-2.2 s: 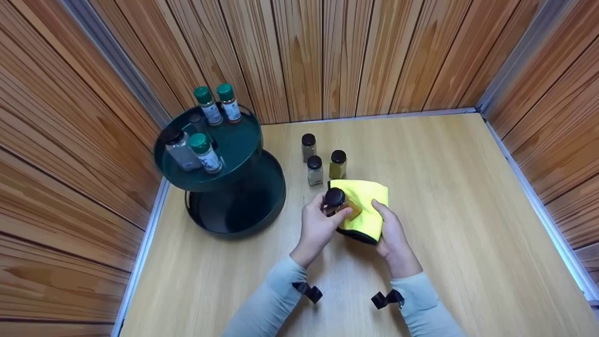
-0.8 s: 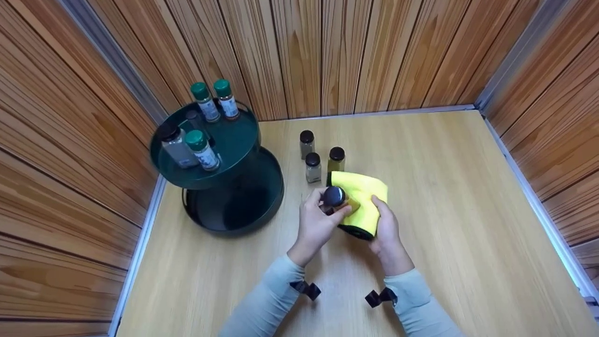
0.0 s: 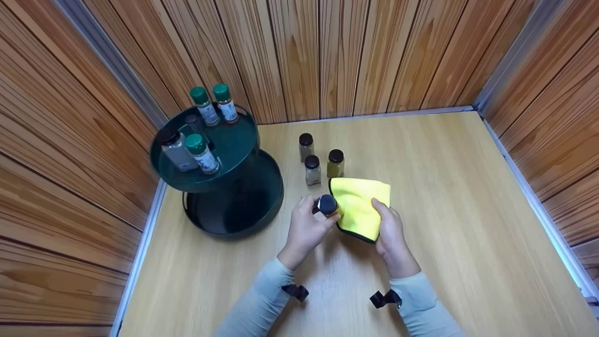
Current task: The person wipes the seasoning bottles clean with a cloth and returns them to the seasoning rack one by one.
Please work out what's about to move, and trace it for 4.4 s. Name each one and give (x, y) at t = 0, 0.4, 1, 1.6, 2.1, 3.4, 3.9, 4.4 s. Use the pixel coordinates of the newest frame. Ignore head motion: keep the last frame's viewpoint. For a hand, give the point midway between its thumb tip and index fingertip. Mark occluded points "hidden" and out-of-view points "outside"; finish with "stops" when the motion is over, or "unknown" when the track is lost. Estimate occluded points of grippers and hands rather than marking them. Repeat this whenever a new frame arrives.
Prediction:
black-capped bottle of orange spice: (330, 208) (319, 208) (287, 205) (271, 198) (252, 197) (215, 198) stops
left hand: (338, 210) (327, 211) (293, 204) (276, 198) (258, 195) (223, 194) stops
right hand: (374, 201) (374, 201) (378, 203) (381, 202) (382, 202) stops

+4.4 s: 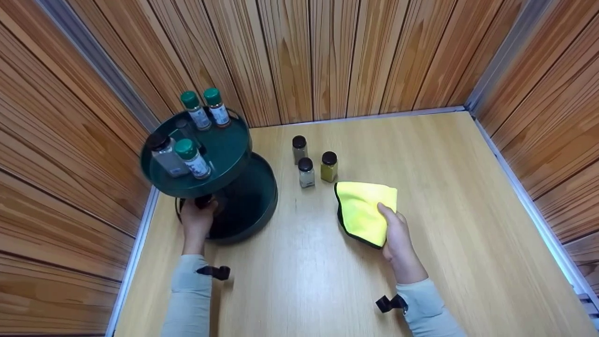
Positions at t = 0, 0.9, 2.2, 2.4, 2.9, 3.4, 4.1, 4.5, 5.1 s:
left hand: (214, 198) (214, 194) (238, 186) (252, 180) (270, 172) (290, 167) (309, 167) (311, 169) (309, 173)

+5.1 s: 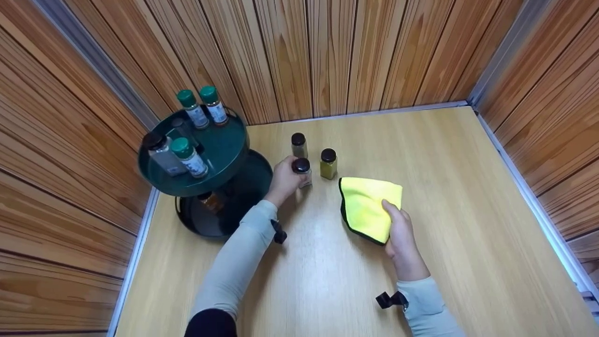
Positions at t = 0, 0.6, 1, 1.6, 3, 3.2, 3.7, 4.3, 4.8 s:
black-capped bottle of white seasoning: (303, 172) (304, 174) (307, 180) (320, 208) (330, 217) stops
yellow cloth with black trim: (368, 207) (369, 207) (369, 206) (369, 207) (361, 206) (357, 205) (344, 199) (325, 206) (333, 203)
left hand: (308, 170) (310, 172) (314, 178) (328, 207) (340, 219) (339, 218) (341, 218) (334, 211) (339, 218)
right hand: (385, 201) (385, 202) (386, 201) (385, 201) (376, 200) (372, 200) (352, 197) (329, 220) (339, 208)

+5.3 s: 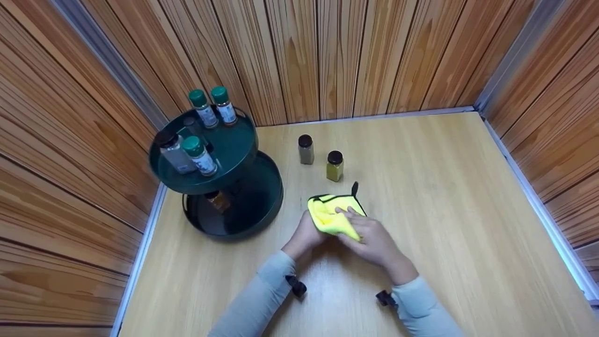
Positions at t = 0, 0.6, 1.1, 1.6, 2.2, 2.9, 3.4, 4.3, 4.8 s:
yellow cloth with black trim: (333, 213) (329, 201) (332, 211) (348, 210) (356, 207) (355, 205) (355, 211) (356, 206) (360, 206)
right hand: (342, 229) (336, 209) (342, 227) (358, 217) (367, 204) (369, 202) (366, 207) (369, 202) (375, 200)

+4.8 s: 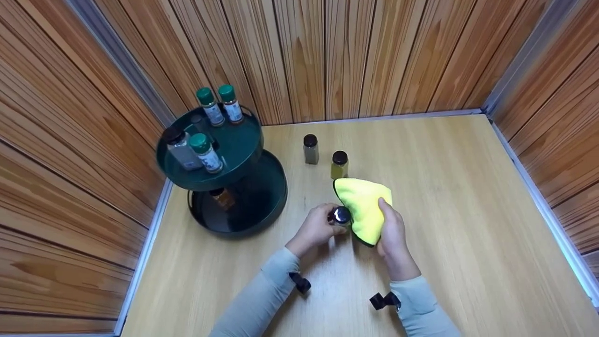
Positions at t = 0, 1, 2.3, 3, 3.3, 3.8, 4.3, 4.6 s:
right hand: (379, 201) (384, 198) (374, 199) (369, 198) (368, 204) (368, 199) (365, 207) (367, 203)

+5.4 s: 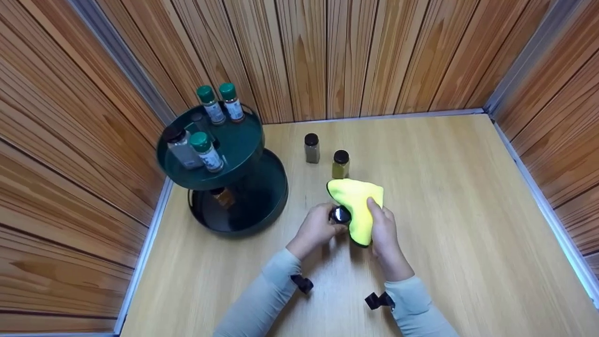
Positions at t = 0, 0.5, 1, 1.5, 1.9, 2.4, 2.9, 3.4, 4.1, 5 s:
yellow cloth with black trim: (358, 206) (366, 204) (370, 202) (370, 202) (366, 202) (362, 204) (357, 211) (359, 209) (359, 209) (367, 206)
right hand: (369, 204) (379, 204) (384, 202) (384, 200) (382, 201) (376, 203) (369, 208) (369, 209) (372, 209) (384, 204)

